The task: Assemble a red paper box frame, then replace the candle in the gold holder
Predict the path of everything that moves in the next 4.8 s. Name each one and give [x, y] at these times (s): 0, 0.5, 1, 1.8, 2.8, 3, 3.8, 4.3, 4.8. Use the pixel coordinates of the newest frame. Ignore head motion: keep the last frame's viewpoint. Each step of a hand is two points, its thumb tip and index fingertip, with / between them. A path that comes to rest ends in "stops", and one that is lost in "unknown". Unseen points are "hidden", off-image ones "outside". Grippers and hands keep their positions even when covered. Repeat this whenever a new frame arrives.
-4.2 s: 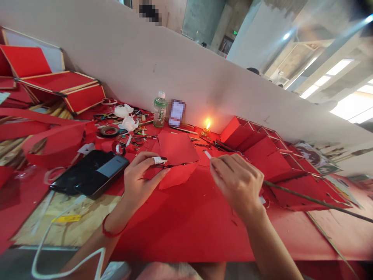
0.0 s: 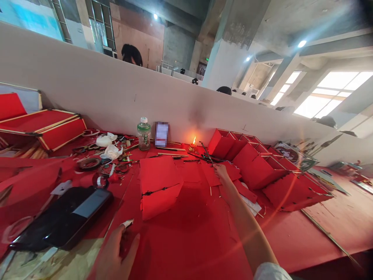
red paper box: [160, 185] [160, 185] [160, 185] [160, 185] [171, 187] stops
long thin stick with white tip: hidden hidden hidden [243, 205] [227, 207] [223, 203] [219, 215] [228, 225] [233, 227]
left hand: [137, 234]/[132, 224] [137, 233]/[132, 224] [139, 233]/[132, 226] [164, 229]/[163, 230] [173, 186]/[176, 177] [172, 185]/[177, 174] [171, 185]/[175, 177] stops

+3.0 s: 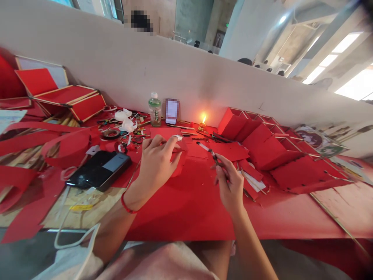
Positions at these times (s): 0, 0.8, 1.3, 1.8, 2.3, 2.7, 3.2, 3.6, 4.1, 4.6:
red paper box: [178, 156] [178, 155] [177, 155] [177, 154] [177, 155] [177, 155] [177, 155] [177, 155] [177, 156] [165, 153]
long thin stick with white tip: [223, 169] [217, 176] [224, 184] [229, 187] [222, 182] [221, 183] [232, 194] [239, 193] [237, 188] [198, 125]
right hand: [219, 167]/[214, 157] [201, 166]/[198, 158] [192, 165]/[190, 157] [193, 167]/[191, 160] [194, 165]/[192, 159] [194, 162]/[192, 156] [195, 163]/[194, 162] [198, 165]/[196, 158] [197, 159]/[195, 154] [187, 130]/[186, 130]

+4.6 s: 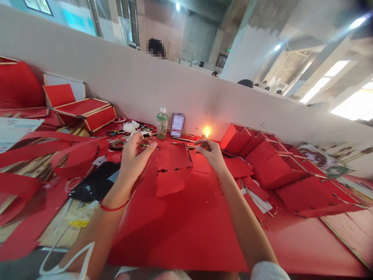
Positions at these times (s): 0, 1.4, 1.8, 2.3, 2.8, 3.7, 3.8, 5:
red paper box: [173, 168] [173, 168] [173, 168] [177, 168] [179, 169] [177, 167] [177, 168] [183, 174]
long thin stick with white tip: [206, 142] [184, 138] [188, 136] [192, 138] [196, 140] [202, 222] [198, 223] [243, 184]
right hand: [195, 146]/[194, 146] [174, 146]/[170, 144] [178, 144]/[179, 144] [181, 144]/[184, 145] [185, 143]/[188, 145] [202, 186]/[201, 175] [198, 188]/[200, 175] [242, 168]/[240, 161]

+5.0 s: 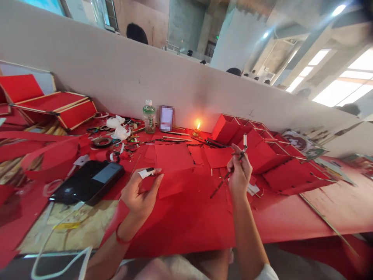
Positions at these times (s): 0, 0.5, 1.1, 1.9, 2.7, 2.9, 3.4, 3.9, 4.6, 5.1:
long thin stick with white tip: [231, 171] [214, 160] [214, 144] [212, 141] [211, 141] [211, 142] [211, 142] [211, 141] [221, 138] [250, 165]
right hand: [230, 156]/[228, 149] [214, 170]/[210, 172] [220, 151]/[218, 146] [218, 146]/[215, 142] [218, 146]/[215, 143] [218, 146]/[215, 142] [218, 146]/[215, 143] [218, 146]/[216, 143] [227, 150]/[225, 145] [259, 178]/[255, 174]

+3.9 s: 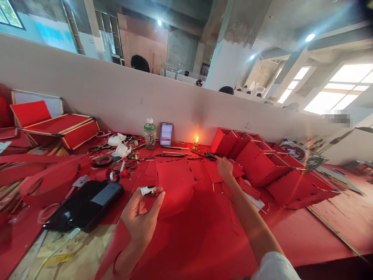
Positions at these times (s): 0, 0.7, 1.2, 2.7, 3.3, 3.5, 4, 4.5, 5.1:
long thin stick with white tip: [212, 155] [221, 152] [252, 179] [227, 197] [211, 215] [209, 217] [207, 218] [212, 225] [225, 233]
right hand: [219, 159]/[216, 156] [228, 163]/[225, 159] [262, 193]/[258, 188] [220, 196]/[215, 187] [203, 207]/[194, 192] [203, 208]/[188, 195] [198, 209]/[181, 198] stops

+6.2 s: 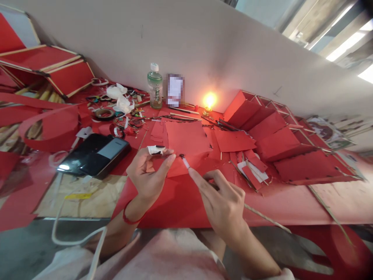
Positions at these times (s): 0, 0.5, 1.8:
long thin stick with white tip: [239, 202] [230, 197] [272, 212]
right hand: [206, 180]/[189, 170] [206, 174]/[194, 161] [236, 180]/[231, 168]

